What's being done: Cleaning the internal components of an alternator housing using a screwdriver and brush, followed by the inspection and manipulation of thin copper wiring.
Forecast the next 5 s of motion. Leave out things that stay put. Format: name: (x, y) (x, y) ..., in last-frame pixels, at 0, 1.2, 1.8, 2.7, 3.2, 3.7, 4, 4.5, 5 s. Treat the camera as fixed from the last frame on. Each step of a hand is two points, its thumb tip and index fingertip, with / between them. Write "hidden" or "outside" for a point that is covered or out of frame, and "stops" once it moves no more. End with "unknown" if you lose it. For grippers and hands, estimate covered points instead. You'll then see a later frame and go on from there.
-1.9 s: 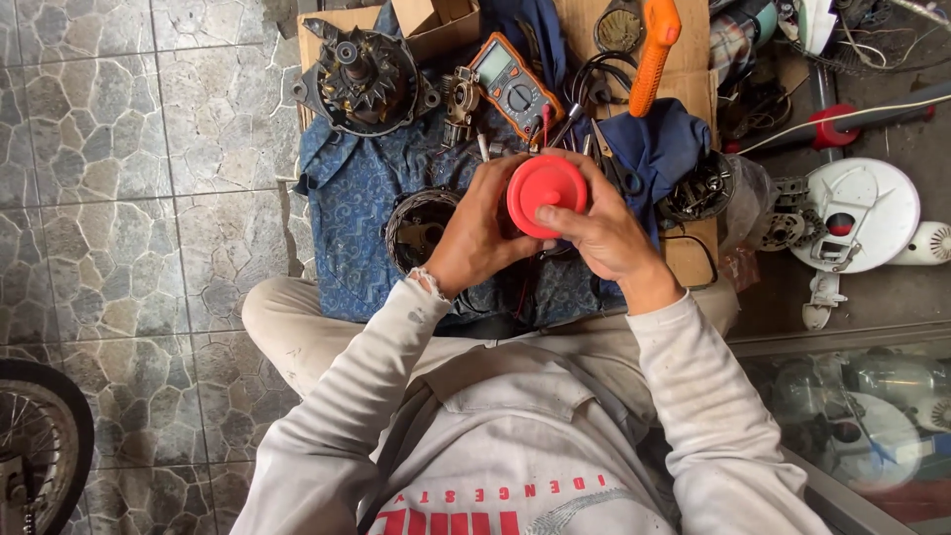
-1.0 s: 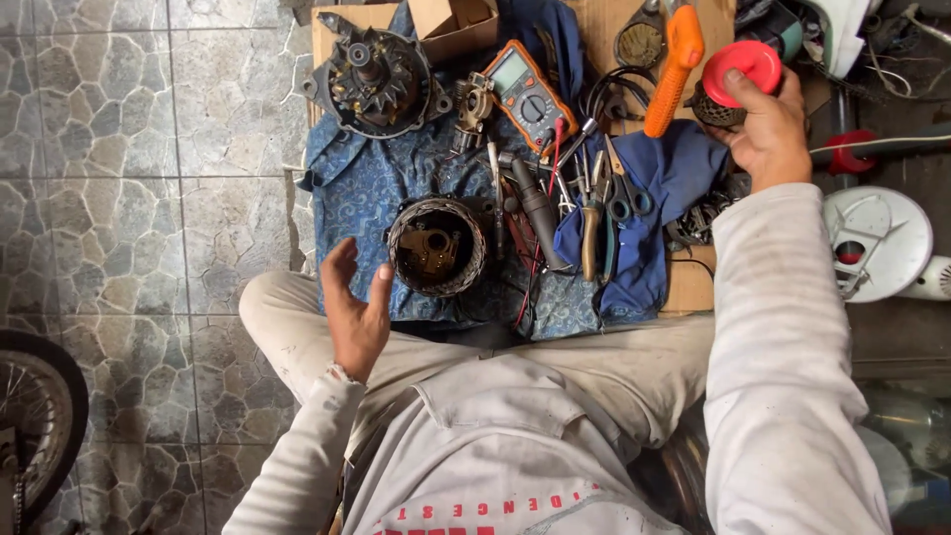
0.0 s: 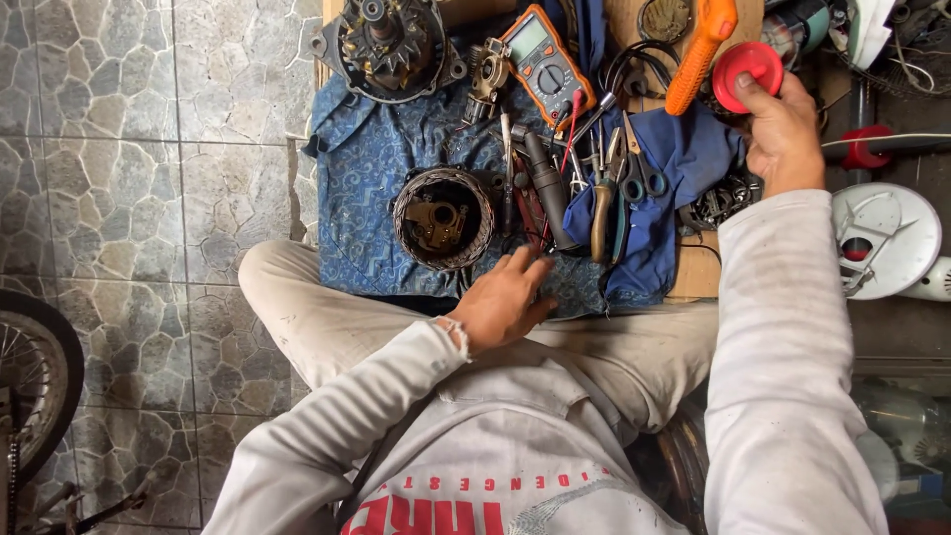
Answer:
thin silver wire: hidden (558, 242) (501, 206) (492, 243) (516, 232) (516, 261) (514, 271) (515, 263) (511, 274)
left hand: (548, 303)/(550, 260) (551, 250)/(560, 238) (474, 222)/(484, 211) (413, 246)/(425, 235) (419, 208)/(361, 182) (509, 269)/(510, 272) (495, 271)/(496, 283) (510, 288)/(505, 265) (499, 272)/(503, 278)
right hand: (743, 79)/(752, 65) (561, 240)/(558, 230) (521, 246)/(546, 182) (554, 246)/(544, 232) (537, 271)/(537, 247) (532, 266)/(530, 261) (538, 268)/(531, 268) (530, 262)/(527, 263) (523, 287)/(528, 294)

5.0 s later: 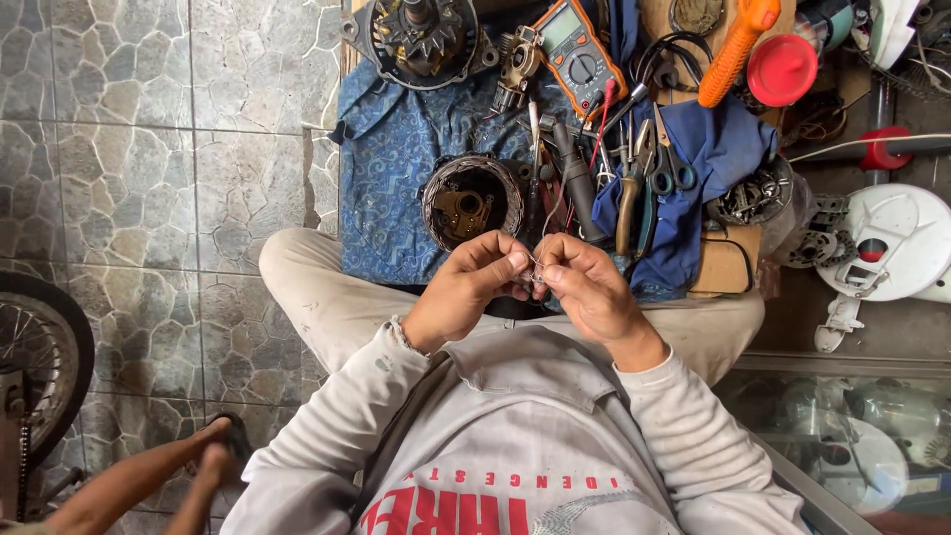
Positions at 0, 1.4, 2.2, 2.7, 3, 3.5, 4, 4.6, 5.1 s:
thin silver wire: (536, 259) (537, 246) (517, 228) (511, 229) (514, 230) (524, 234) (525, 232) (511, 232) (513, 221)
left hand: (525, 255)/(528, 262) (512, 235)/(521, 232) (527, 256)/(525, 248) (525, 260)/(522, 257) (529, 262)/(528, 262) (522, 258)/(523, 265) (529, 256)/(528, 263) (535, 261)/(531, 257) (490, 217)/(500, 221)
right hand: (548, 272)/(552, 279) (552, 235)/(544, 225) (548, 253)/(545, 235) (535, 256)/(538, 241) (540, 253)/(541, 247) (575, 229)/(567, 238) (559, 253)/(553, 246) (552, 247)/(549, 234) (579, 237)/(571, 239)

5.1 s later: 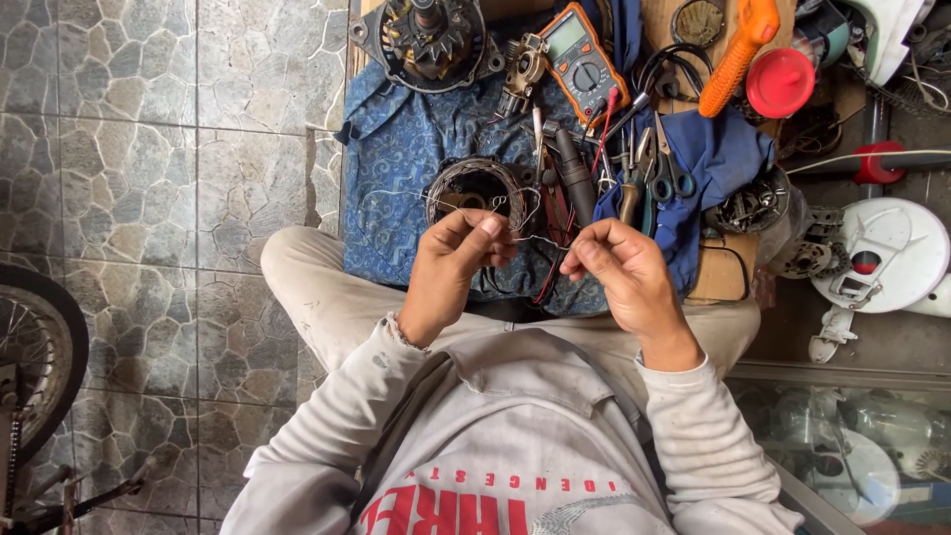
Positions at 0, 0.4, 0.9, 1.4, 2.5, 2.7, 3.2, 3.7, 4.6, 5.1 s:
thin silver wire: (517, 226) (528, 228) (540, 242) (529, 250) (538, 250) (537, 254) (539, 253) (537, 242) (535, 236) (533, 232)
left hand: (494, 221)/(504, 225) (510, 232)/(514, 229) (526, 251)/(533, 248) (506, 253)/(507, 265) (523, 249)/(526, 254) (522, 249)/(525, 254) (526, 250)/(527, 253) (534, 252)/(533, 259) (529, 250)/(529, 259) (530, 251)/(523, 257)
right hand: (581, 243)/(574, 245) (557, 271)/(559, 260) (566, 238)/(567, 235) (578, 247)/(573, 239) (557, 259)/(554, 254) (552, 264)/(549, 262) (549, 266)/(549, 267) (553, 249)/(545, 249) (565, 239)/(557, 242) (551, 245)/(556, 250)

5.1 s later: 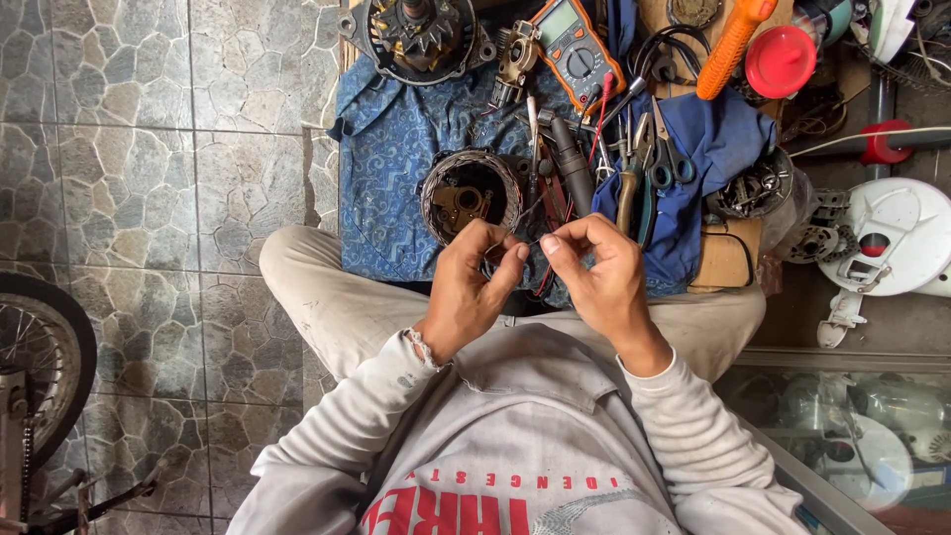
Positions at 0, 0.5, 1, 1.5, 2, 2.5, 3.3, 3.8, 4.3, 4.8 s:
thin silver wire: (526, 227) (520, 225) (521, 246) (524, 247) (528, 250) (530, 254) (530, 251) (545, 256) (567, 264) (603, 259)
left hand: (523, 247)/(516, 253) (520, 248)/(516, 251) (498, 226)/(500, 232) (498, 230)/(501, 236) (515, 245)/(517, 240) (524, 250)/(530, 245) (517, 252)/(519, 251) (536, 258)/(535, 253) (524, 285)/(528, 288) (422, 285)/(429, 281)
right hand: (545, 240)/(551, 245) (546, 256)/(541, 265) (536, 254)/(542, 247) (539, 248)/(539, 241) (536, 255)/(534, 247) (548, 250)/(539, 255) (550, 246)/(533, 246) (565, 241)/(555, 247) (665, 200)/(646, 203) (798, 175)/(772, 172)

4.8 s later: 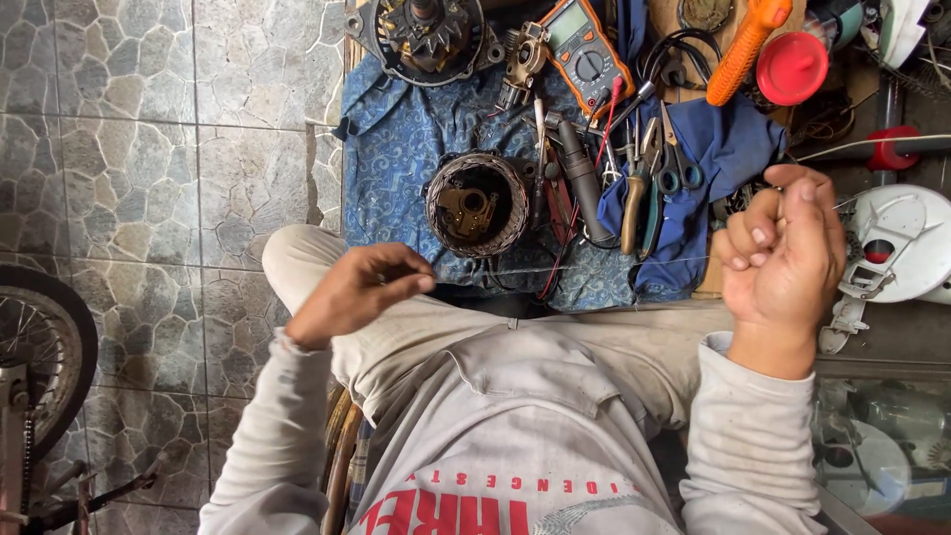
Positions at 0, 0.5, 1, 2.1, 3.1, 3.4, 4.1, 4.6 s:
thin silver wire: (609, 265) (547, 270) (521, 316) (543, 251) (538, 258) (532, 259) (537, 261) (530, 254)
left hand: (427, 286)/(434, 282) (476, 256)/(463, 256) (525, 262)/(522, 254) (535, 259)/(534, 263) (535, 262)/(534, 262) (520, 265)/(518, 272) (526, 264)/(528, 270) (517, 256)/(519, 263)
right hand: (808, 184)/(782, 180) (575, 260)/(553, 250) (540, 276)/(538, 266) (555, 251)/(549, 242) (549, 254)/(540, 260) (546, 265)/(540, 252) (547, 262)/(543, 261) (539, 261)/(545, 234)

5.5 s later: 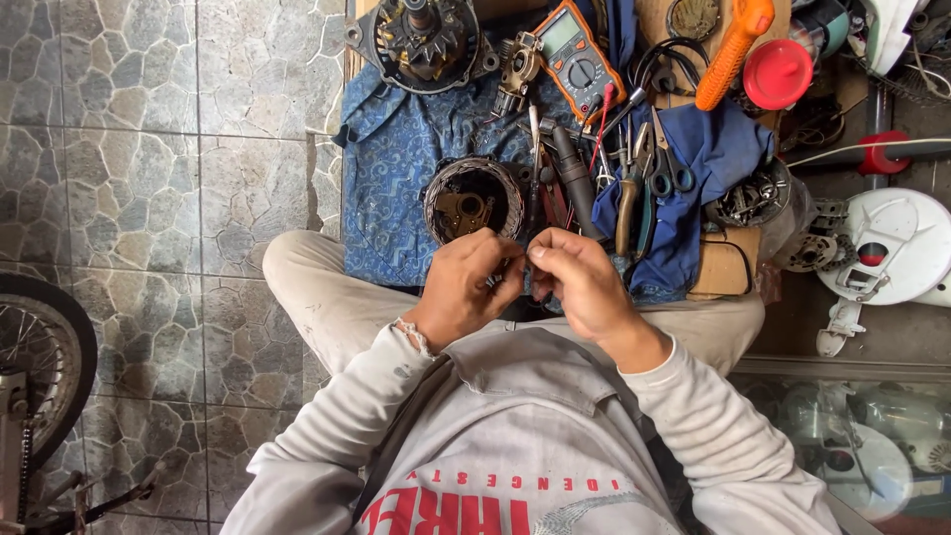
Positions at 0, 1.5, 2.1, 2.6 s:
right hand: (535, 251)/(528, 260) (531, 259)/(524, 244) (541, 256)/(539, 261) (532, 257)/(540, 229)

